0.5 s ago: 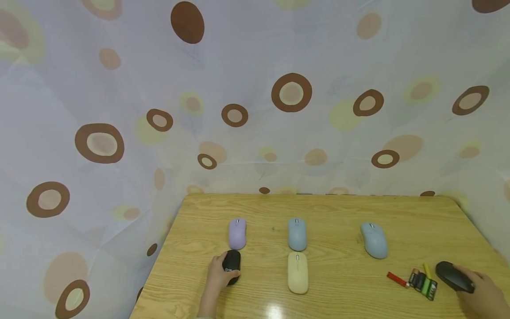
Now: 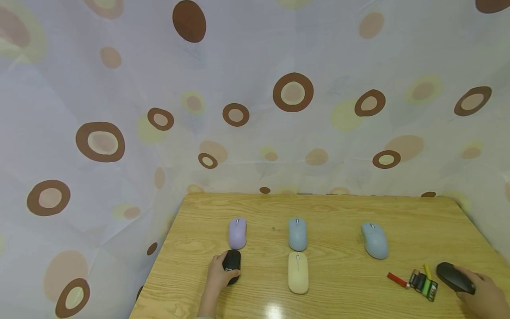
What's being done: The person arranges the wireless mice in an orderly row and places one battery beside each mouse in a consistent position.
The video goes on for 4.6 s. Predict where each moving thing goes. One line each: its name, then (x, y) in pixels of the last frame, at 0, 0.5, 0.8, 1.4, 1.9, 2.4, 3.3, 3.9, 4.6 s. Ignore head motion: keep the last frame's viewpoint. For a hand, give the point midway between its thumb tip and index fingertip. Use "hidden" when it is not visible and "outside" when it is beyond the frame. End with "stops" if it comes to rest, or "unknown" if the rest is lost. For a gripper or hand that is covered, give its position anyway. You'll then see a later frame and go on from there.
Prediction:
large black wireless mouse: hidden (457, 268) (428, 265) (396, 280) (388, 287) (389, 289) (389, 290) (389, 290) (393, 292)

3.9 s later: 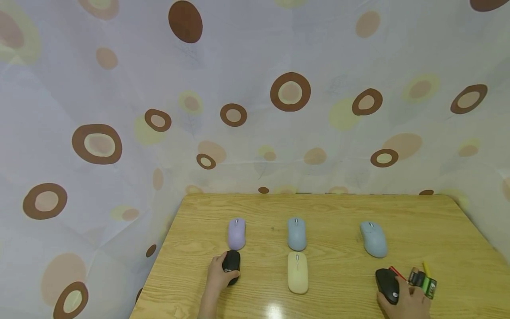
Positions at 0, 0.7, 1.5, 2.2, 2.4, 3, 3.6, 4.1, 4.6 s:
red battery: (398, 273) (398, 273) (396, 268) (396, 266) (397, 259) (399, 235) (388, 233) (388, 237) (388, 239)
right hand: (390, 281) (399, 257) (392, 262) (394, 262) (395, 254) (397, 232) (387, 230) (389, 233) (389, 235)

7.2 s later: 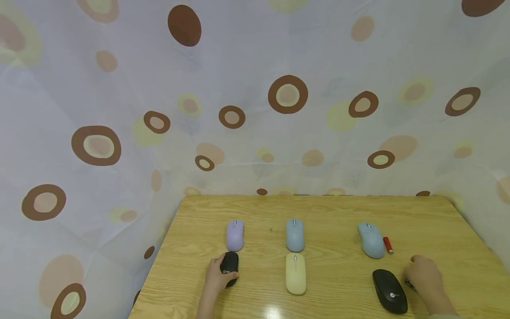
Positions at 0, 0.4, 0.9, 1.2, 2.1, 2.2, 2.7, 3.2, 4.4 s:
black and copper battery: (408, 282) hidden hidden hidden (366, 234) (356, 232) (320, 232) (311, 235) (307, 236)
right hand: (412, 262) (409, 269) (406, 270) (405, 270) (368, 232) (358, 228) (323, 224) (315, 229) (312, 231)

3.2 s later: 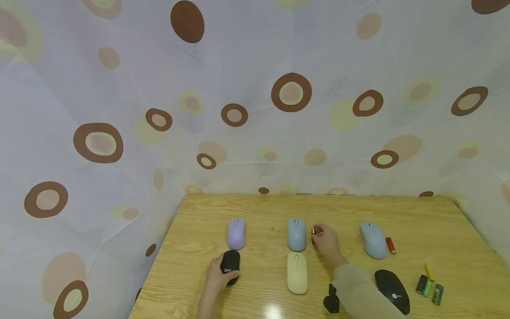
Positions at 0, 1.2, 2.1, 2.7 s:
right hand: (316, 229) (313, 230) (317, 222) (347, 216)

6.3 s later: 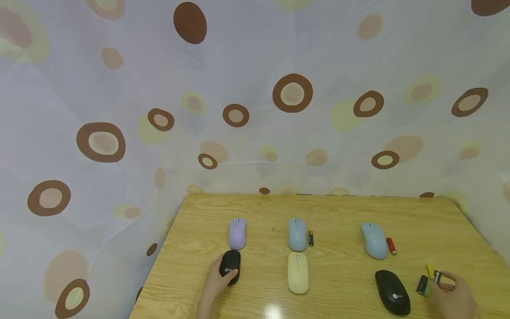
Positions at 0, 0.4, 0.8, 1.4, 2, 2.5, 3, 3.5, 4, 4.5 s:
dark green and gray battery: (437, 278) (383, 247) (316, 227) (279, 225) (263, 229) (255, 232) (255, 238) (253, 240) (251, 240) (249, 239)
right hand: (434, 272) (384, 243) (321, 224) (284, 223) (269, 225) (263, 229) (260, 234) (258, 239) (256, 239) (253, 237)

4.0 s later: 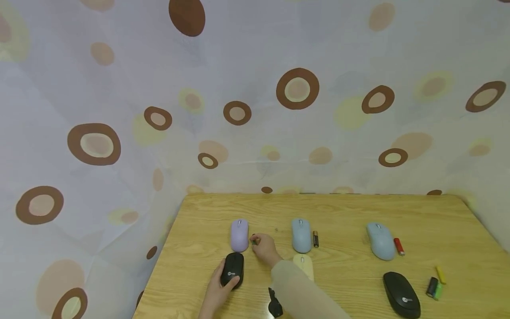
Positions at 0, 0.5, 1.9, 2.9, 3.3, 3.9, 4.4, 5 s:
right hand: (259, 239) (256, 239) (282, 215) (438, 255) (442, 278) (436, 282) stops

